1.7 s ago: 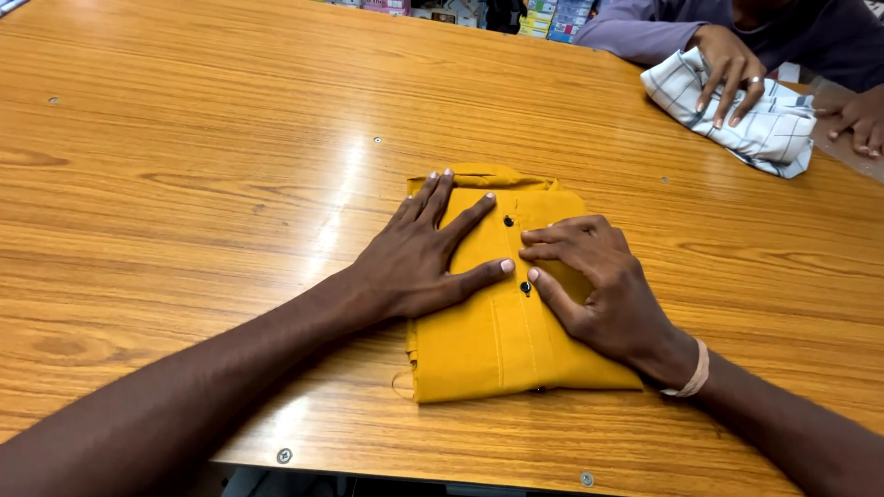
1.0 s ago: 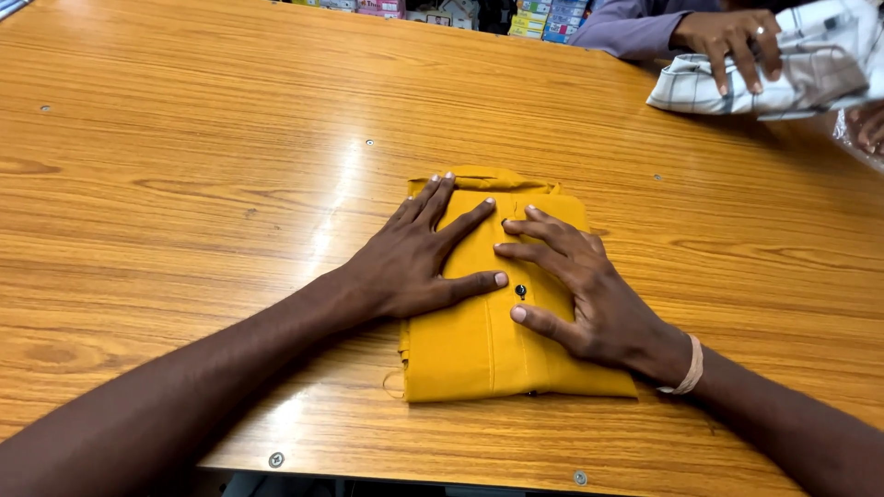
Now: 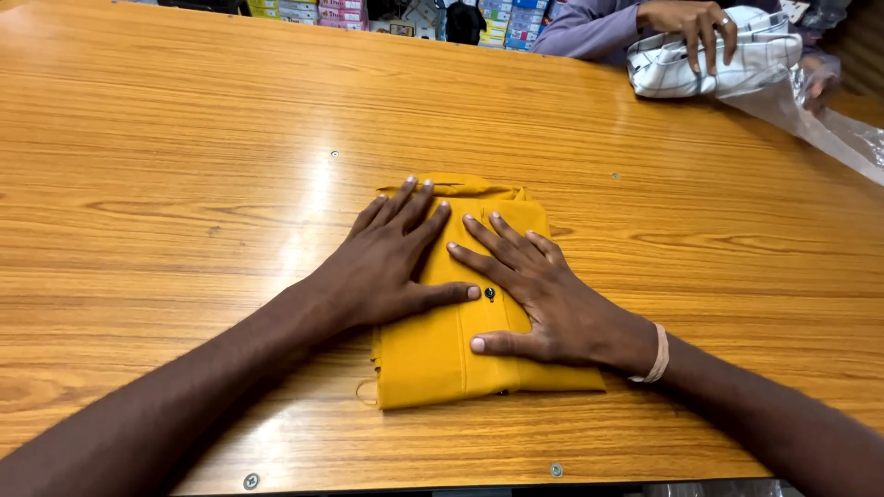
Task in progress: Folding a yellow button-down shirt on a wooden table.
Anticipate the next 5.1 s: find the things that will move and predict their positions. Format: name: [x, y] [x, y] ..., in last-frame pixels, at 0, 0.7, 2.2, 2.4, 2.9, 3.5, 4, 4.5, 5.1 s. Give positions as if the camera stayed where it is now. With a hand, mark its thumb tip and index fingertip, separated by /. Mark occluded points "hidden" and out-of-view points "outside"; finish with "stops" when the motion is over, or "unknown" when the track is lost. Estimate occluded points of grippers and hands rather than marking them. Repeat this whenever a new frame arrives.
yellow button-down shirt: [475, 297] [475, 295] [473, 274] [471, 275] [476, 264] [466, 257] [470, 253] [470, 243] [463, 237]
left hand: [471, 295]/[439, 201] [478, 312]/[446, 213] [480, 322]/[463, 229] [480, 323]/[461, 226] [468, 285]/[442, 208] [488, 311]/[473, 227] [490, 313]/[475, 238] [472, 282]/[445, 213] [477, 296]/[466, 227]
right hand: [473, 350]/[457, 249] [472, 345]/[451, 250] [481, 283]/[481, 214] [475, 319]/[457, 236] [498, 262]/[504, 203] [489, 287]/[482, 221] [490, 271]/[499, 199] [499, 266]/[507, 208] [485, 306]/[492, 222]

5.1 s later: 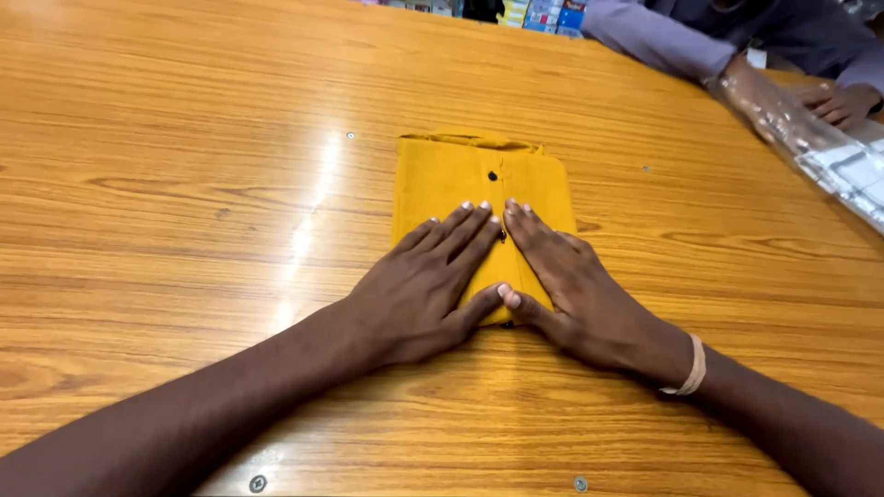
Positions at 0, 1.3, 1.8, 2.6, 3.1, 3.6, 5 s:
yellow button-down shirt: [486, 228] [487, 218] [496, 194] [523, 149] [512, 239] [493, 343] [483, 339]
left hand: [499, 289]/[488, 218] [492, 309]/[490, 218] [478, 250]/[474, 212] [371, 115]/[404, 155] [414, 150]/[375, 110] [491, 232]/[422, 263] outside
right hand: [507, 299]/[515, 213] [535, 259]/[532, 202] [591, 212]/[542, 180] [612, 205]/[617, 172] [596, 196]/[584, 184] [579, 211]/[588, 184] [546, 296]/[521, 284]

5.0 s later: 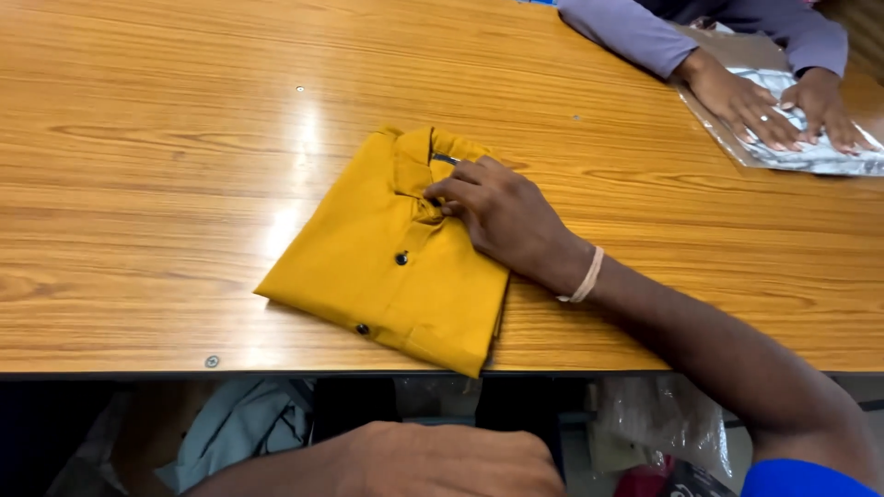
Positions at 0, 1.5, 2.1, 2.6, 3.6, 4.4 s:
left hand: outside [693, 414]/[771, 388] [552, 390]/[613, 366] [523, 425]/[526, 416] [425, 213]/[425, 177] [423, 212]/[417, 176]
right hand: [456, 208]/[433, 197] [455, 209]/[438, 183] [444, 209]/[427, 187] [446, 199]/[444, 191] [444, 188]/[442, 178] [441, 187]/[442, 187]

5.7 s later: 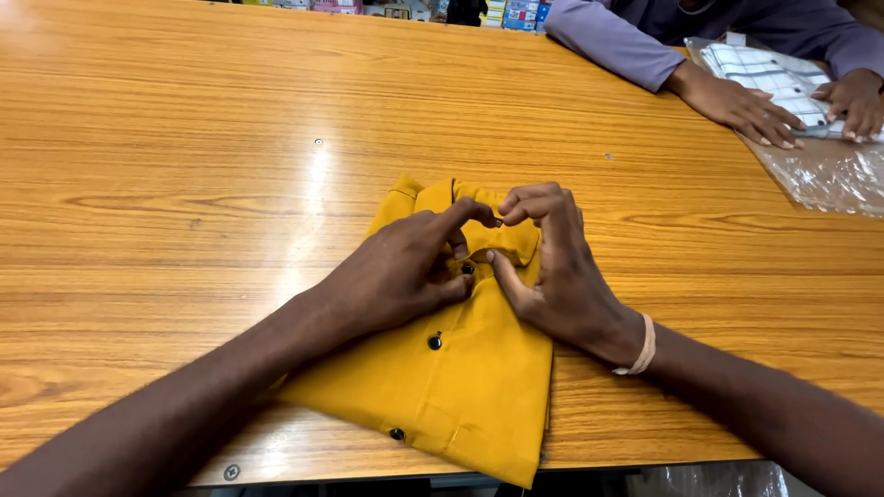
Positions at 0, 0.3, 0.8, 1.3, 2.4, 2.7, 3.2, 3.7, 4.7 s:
yellow button-down shirt: [435, 329] [431, 329] [429, 328] [431, 326] [436, 297] [445, 290] [445, 293] [445, 292] [434, 296]
left hand: [465, 287]/[482, 218] [469, 289]/[485, 226] [464, 270]/[470, 214] [457, 280]/[484, 216] [451, 257]/[445, 216] [448, 240]/[436, 222] [427, 243]/[442, 230] [431, 249]/[431, 236] [439, 243]/[430, 230]
right hand: [492, 258]/[510, 217] [488, 274]/[502, 247] [483, 287]/[519, 222] [468, 345]/[427, 334] [478, 280]/[460, 261] [483, 267]/[472, 240] [466, 277]/[463, 243] [468, 278]/[455, 228] [462, 278]/[447, 232]

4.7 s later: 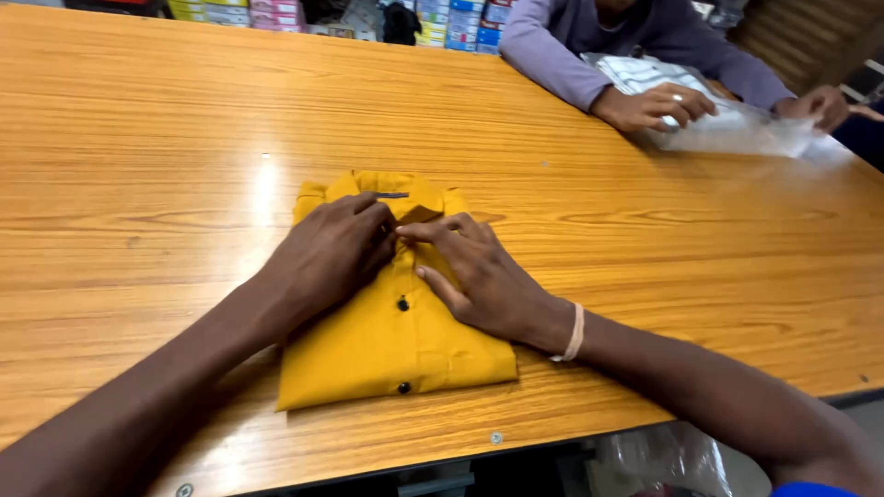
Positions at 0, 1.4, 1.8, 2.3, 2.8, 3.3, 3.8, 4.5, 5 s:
yellow button-down shirt: [395, 293] [399, 290] [399, 290] [397, 291] [399, 289] [398, 297] [395, 289] [407, 254] [407, 252]
left hand: [399, 242]/[389, 229] [393, 238]/[384, 231] [396, 240]/[383, 236] [397, 242]/[384, 231] [395, 244]/[380, 230] [394, 233]/[388, 230] [403, 228]/[400, 218] [437, 279]/[392, 203] [408, 261]/[371, 199]
right hand: [422, 273]/[406, 229] [426, 279]/[398, 233] [426, 278]/[399, 230] [425, 278]/[398, 227] [428, 275]/[406, 228] [433, 282]/[412, 241] [432, 317]/[413, 294] [442, 268]/[426, 223] [439, 264]/[442, 210]

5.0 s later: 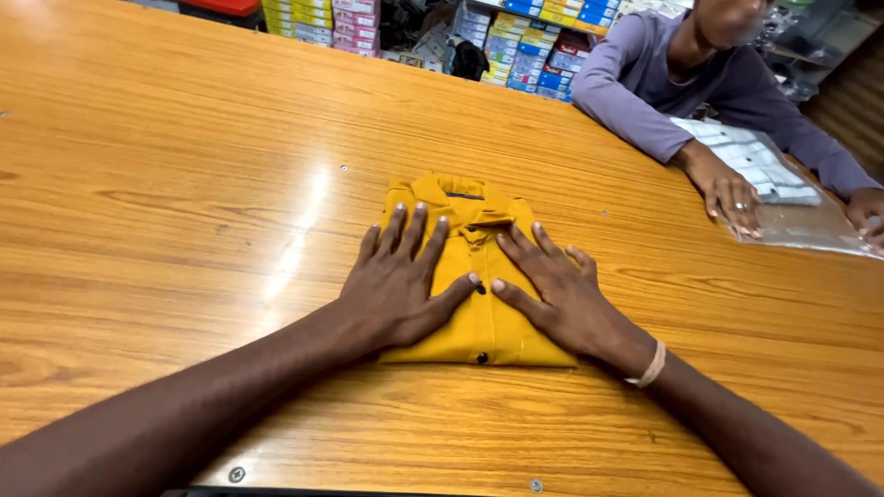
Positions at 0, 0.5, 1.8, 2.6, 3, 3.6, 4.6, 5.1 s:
left hand: [472, 282]/[440, 217] [485, 294]/[457, 222] [490, 316]/[494, 238] [487, 318]/[482, 246] [487, 316]/[482, 247] [488, 319]/[483, 248] [471, 282]/[452, 221] [473, 281]/[454, 222]
right hand: [499, 289]/[505, 235] [485, 304]/[490, 242] [522, 276]/[528, 219] [539, 255]/[527, 212] [534, 260]/[515, 227] [543, 247]/[515, 231] [530, 260]/[514, 244] [526, 262]/[515, 245]

